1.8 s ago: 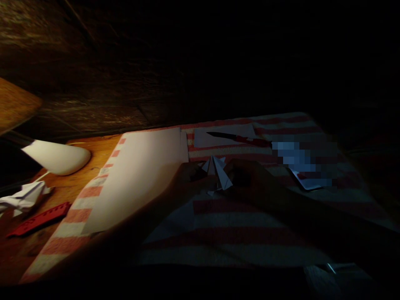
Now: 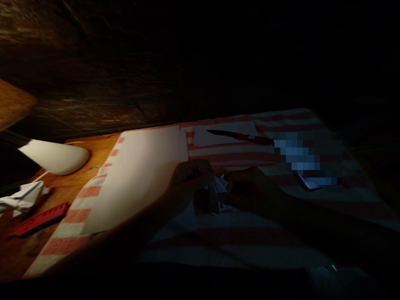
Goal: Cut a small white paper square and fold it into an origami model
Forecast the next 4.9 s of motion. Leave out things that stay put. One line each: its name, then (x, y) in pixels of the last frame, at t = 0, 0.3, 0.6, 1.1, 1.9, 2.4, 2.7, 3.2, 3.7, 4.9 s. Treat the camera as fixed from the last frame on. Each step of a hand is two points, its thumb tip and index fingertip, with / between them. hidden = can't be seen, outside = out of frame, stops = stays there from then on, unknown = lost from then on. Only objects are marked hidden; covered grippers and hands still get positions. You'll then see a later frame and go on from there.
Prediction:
folded white paper origami model: (218, 193) (226, 167) (217, 168) (214, 181) (218, 174) (221, 179) (218, 176) (219, 180) (219, 179) (223, 179)
left hand: (216, 175)/(208, 180) (221, 177)/(218, 161) (214, 176)/(218, 165) (209, 172)/(218, 167) (215, 176)/(212, 165) (216, 180)/(213, 164) (213, 177)/(208, 169) (218, 185)/(228, 175) (222, 182)/(223, 179) (229, 191)/(228, 182)
right hand: (219, 201)/(230, 200) (222, 177)/(231, 172) (234, 158)/(244, 169) (230, 179)/(232, 173) (227, 182)/(224, 171) (227, 184)/(224, 172) (230, 181)/(233, 179) (233, 182)/(233, 182) (229, 188)/(230, 185) (231, 189)/(238, 191)

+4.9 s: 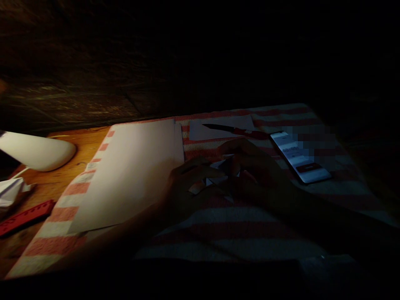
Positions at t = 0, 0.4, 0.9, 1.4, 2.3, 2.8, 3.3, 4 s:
folded white paper origami model: (219, 174) (219, 173) (219, 174) (219, 171) (220, 171) (220, 171) (221, 171) (224, 166)
left hand: (225, 187)/(224, 177) (224, 184)/(222, 174) (227, 186)/(223, 175) (223, 184)/(221, 174) (219, 182)/(222, 175) (219, 182)/(222, 175) (222, 185)/(222, 176) (217, 180)/(227, 170)
right hand: (227, 184)/(234, 186) (227, 180)/(234, 183) (229, 181)/(237, 183) (229, 181)/(232, 180) (225, 184)/(236, 184) (224, 184)/(234, 183) (227, 186)/(234, 184) (227, 183)/(231, 179)

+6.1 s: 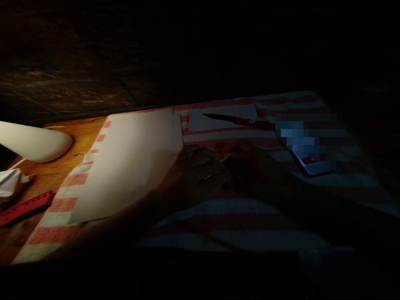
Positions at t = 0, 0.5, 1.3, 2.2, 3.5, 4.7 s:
folded white paper origami model: (224, 165) (226, 172) (225, 165) (233, 178) (228, 174) (226, 157)
left hand: (224, 175)/(227, 175) (221, 176)/(227, 172) (216, 172)/(228, 165) (225, 187)/(224, 152) (221, 172)/(222, 164) (217, 166)/(222, 156)
right hand: (222, 183)/(222, 173) (230, 172)/(223, 167) (234, 167)/(233, 151) (232, 172)/(225, 169) (233, 167)/(233, 157) (227, 167)/(232, 152)

